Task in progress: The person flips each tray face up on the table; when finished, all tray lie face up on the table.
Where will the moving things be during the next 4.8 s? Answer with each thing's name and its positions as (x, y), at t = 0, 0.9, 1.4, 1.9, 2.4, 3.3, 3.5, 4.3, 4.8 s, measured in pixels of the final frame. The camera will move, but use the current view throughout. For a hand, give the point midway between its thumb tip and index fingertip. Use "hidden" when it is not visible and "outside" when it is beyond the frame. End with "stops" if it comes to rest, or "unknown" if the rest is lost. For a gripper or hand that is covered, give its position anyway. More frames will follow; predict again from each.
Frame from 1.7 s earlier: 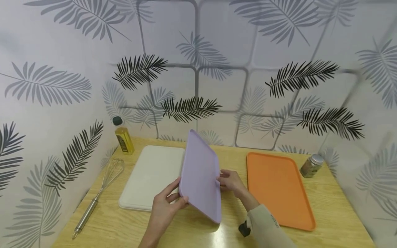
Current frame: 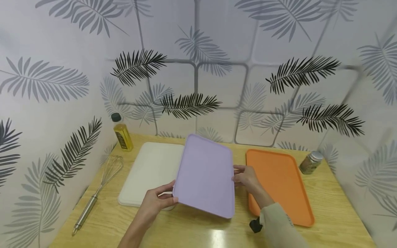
purple tray: (205, 176) (210, 178) (214, 179) stops
left hand: (180, 186) (184, 190) (187, 192) (188, 193) (188, 192) (190, 190) (190, 189) (189, 189) (156, 173)
right hand: (231, 169) (236, 167) (239, 167) (239, 169) (239, 168) (240, 167) (240, 167) (240, 171) (228, 161)

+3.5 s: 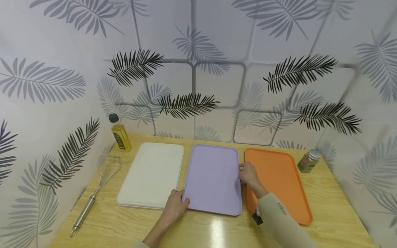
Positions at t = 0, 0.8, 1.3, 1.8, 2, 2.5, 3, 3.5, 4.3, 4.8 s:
left hand: (188, 189) (188, 189) (155, 174) (135, 173) (136, 174) stops
right hand: (239, 166) (238, 171) (226, 160) (188, 160) (180, 160) (175, 163) (176, 167) (175, 172) (182, 165) (180, 163)

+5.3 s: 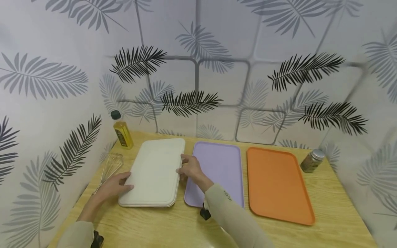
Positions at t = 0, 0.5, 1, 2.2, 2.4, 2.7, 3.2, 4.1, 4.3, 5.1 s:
white tray: (154, 173) (154, 173) (154, 172) (154, 170) (154, 169) (153, 168) (154, 167) (156, 165) stops
left hand: (138, 175) (136, 183) (139, 191) (137, 191) (137, 191) (135, 192) (137, 192) (142, 195) (144, 195) (150, 198)
right hand: (182, 160) (181, 159) (181, 158) (180, 154) (180, 154) (179, 152) (177, 147) (173, 140) (172, 139) (167, 136)

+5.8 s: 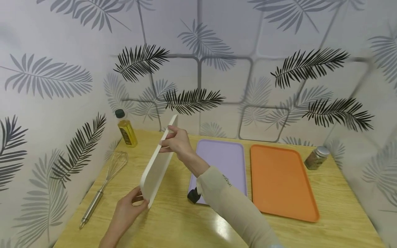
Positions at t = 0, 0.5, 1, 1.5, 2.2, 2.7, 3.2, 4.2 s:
white tray: (158, 163) (158, 164) (156, 164) (153, 164) stops
left hand: (153, 187) (148, 174) (149, 174) (144, 172) (134, 172) (131, 171) (125, 171) (122, 172)
right hand: (168, 134) (167, 134) (163, 133) (159, 133) (176, 149) (179, 158) (181, 160) (185, 159)

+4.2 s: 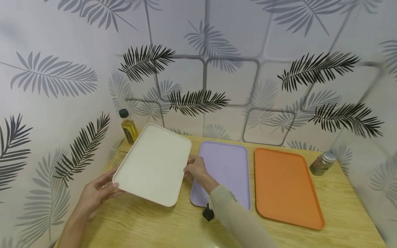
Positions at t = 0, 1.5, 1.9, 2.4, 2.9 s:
white tray: (154, 165) (160, 168) stops
left hand: (125, 172) (133, 178) stops

